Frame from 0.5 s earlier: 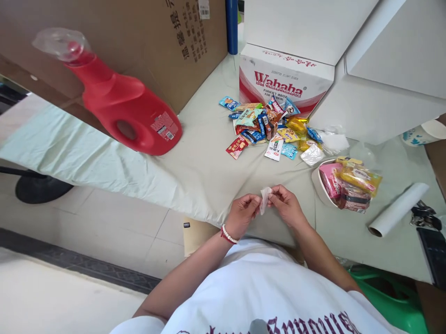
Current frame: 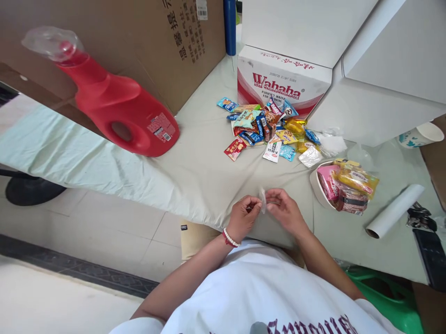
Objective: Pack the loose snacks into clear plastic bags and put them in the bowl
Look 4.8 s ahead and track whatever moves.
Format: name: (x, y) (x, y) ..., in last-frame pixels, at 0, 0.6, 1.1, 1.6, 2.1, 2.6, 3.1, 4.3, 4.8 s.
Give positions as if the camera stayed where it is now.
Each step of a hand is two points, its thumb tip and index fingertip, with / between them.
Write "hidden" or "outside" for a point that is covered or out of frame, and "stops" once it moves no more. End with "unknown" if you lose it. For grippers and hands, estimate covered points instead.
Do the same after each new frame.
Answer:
clear plastic bag: (263, 199) (260, 198) (267, 196) (266, 196) (258, 198) (253, 210) (248, 209) (250, 205) (249, 206)
left hand: (262, 203)/(261, 206) (255, 209)/(255, 211) (253, 201)/(249, 204) (261, 198)/(256, 197) (256, 196)/(249, 207) (241, 201)/(235, 200) (239, 198)/(237, 203) (245, 186)/(245, 196) (245, 187)/(246, 199)
right hand: (267, 200)/(268, 196) (265, 206)/(266, 202) (278, 203)/(277, 204) (282, 201)/(282, 201) (264, 215)/(266, 208) (279, 202)/(280, 195) (279, 202)/(277, 200) (256, 223)/(253, 212) (257, 220)/(254, 210)

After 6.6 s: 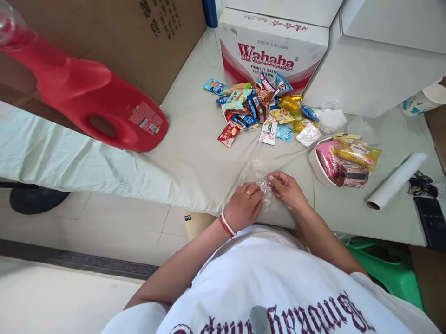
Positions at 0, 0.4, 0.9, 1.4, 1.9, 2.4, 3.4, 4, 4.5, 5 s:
clear plastic bag: (257, 183) (255, 185) (256, 185) (245, 181) (247, 180) (246, 183) (250, 175) (248, 166) (283, 160) (270, 164)
left hand: (257, 200)/(262, 200) (267, 212)/(263, 201) (254, 195)/(255, 197) (207, 178)/(203, 182) (244, 188)/(231, 173) (212, 165)/(214, 172) (213, 149)/(215, 152) (215, 156)/(214, 150) (228, 152)/(235, 140) (250, 158)/(260, 164)
right hand: (267, 178)/(269, 181) (270, 193)/(271, 193) (271, 191)/(273, 192) (281, 193)/(283, 195) (255, 176)/(256, 178) (280, 168)/(282, 171) (280, 153)/(282, 151) (270, 149)/(272, 154) (273, 159)/(267, 151) (275, 169)/(270, 165)

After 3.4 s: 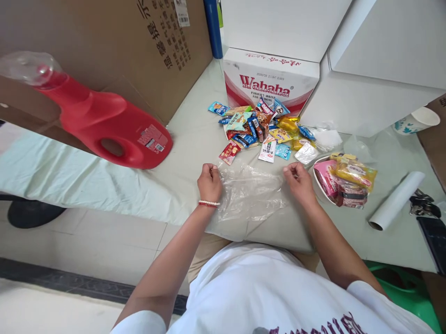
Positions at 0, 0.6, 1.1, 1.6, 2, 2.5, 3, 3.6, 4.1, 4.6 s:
clear plastic bag: (251, 193) (240, 181) (275, 175) (264, 181) (288, 166) (257, 187) (252, 188) (259, 189) (261, 186) (254, 195)
yellow wrapped snack: (297, 145) (297, 145) (297, 145) (297, 145) (297, 145) (297, 145) (297, 145) (297, 145) (297, 145) (296, 133)
left hand: (215, 167)/(217, 170) (217, 175)/(216, 170) (229, 173)/(236, 161) (250, 178)/(260, 183) (227, 191)/(235, 196) (249, 180)/(255, 187) (233, 193)/(235, 207) (238, 207)/(240, 188) (241, 203)/(241, 182) (245, 209)/(243, 188)
right hand: (280, 172)/(281, 170) (270, 168)/(272, 172) (273, 176)/(267, 168) (275, 187)/(270, 182) (283, 181)/(275, 170) (269, 189)/(262, 187) (274, 172)/(275, 174) (297, 162)/(299, 153) (286, 184)/(284, 175) (301, 144)/(301, 130)

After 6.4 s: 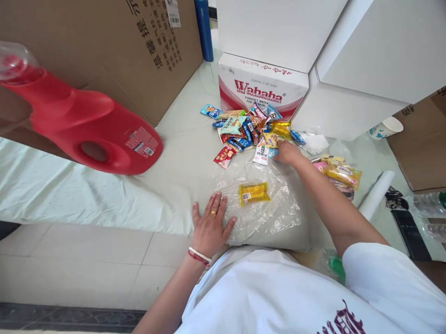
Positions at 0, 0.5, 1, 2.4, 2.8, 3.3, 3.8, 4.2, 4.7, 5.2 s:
clear plastic bag: (259, 197) (259, 197) (259, 197) (253, 190) (249, 193) (263, 186) (255, 186) (254, 187) (315, 196) (400, 193)
yellow wrapped snack: (254, 193) (254, 193) (254, 193) (254, 193) (247, 188) (256, 183) (256, 182) (259, 181) (342, 197) (424, 200)
light blue snack packet: (274, 152) (294, 137) (252, 198) (255, 196) (249, 196) (260, 188) (260, 193) (246, 190) hidden hidden
left hand: (233, 217)/(228, 196) (233, 217)/(228, 196) (223, 236)/(239, 221) (229, 186)/(222, 183) (220, 192)/(221, 189) (255, 197)/(262, 189) (258, 201)/(259, 190) (239, 194)/(238, 187) (269, 205)/(275, 196) (343, 201)/(352, 178)
right hand: (273, 158)/(278, 147) (304, 137)/(299, 134) (258, 183)/(253, 178) (251, 168)/(250, 168) (260, 206)/(247, 205) (263, 202)/(253, 205) (264, 183)/(260, 185) (245, 195)/(248, 185) (285, 205)/(286, 191) (388, 184)/(392, 187)

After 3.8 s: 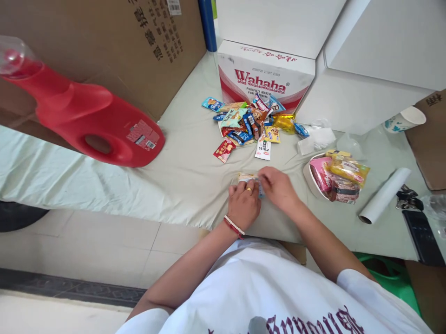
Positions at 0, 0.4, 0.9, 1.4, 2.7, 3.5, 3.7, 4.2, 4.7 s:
clear plastic bag: (251, 181) (250, 181) (311, 193) (426, 195) (383, 178) outside outside (443, 144) (430, 126)
yellow wrapped snack: (247, 177) (252, 176) (330, 195) outside (394, 183) outside outside (444, 145) (431, 126)
light blue snack packet: (259, 188) (245, 185) hidden hidden hidden hidden hidden hidden hidden
white bowl of bagged snacks: (336, 177) (336, 177) (336, 177) (345, 177) (341, 173) (419, 176) outside (411, 137) (409, 122)
left hand: (257, 196)/(258, 185) (238, 188)/(238, 182) (266, 201)/(272, 191) (347, 199)/(359, 175) (316, 171)/(316, 159) (256, 189)/(255, 177) (235, 202)/(233, 189) (227, 212)/(229, 190) (225, 212)/(228, 192)
right hand: (263, 178)/(259, 180) (243, 189)/(246, 180) (282, 201)/(284, 187) (400, 183)/(404, 186) (351, 184)/(353, 186) (438, 202)/(444, 198) outside (415, 140)/(416, 143) (409, 133)/(407, 135)

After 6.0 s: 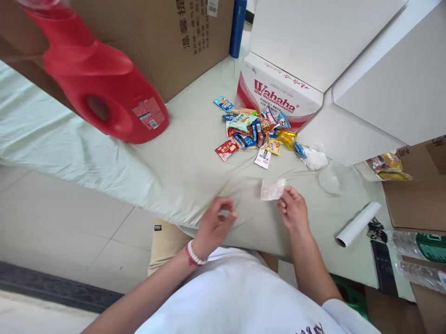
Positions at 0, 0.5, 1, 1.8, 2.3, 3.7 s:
clear plastic bag: (272, 189) (259, 196) (256, 208) (279, 215) (284, 220) (266, 212)
left hand: (236, 212)/(233, 206) (250, 193)/(242, 197) (249, 202)/(246, 199) (251, 203)/(245, 202) (283, 240)/(272, 221) (258, 195)/(258, 200)
right hand: (279, 190)/(280, 191) (273, 207)/(274, 209) (269, 201)/(267, 203) (294, 200)/(295, 203) (290, 202)/(290, 206) (283, 216)/(283, 221)

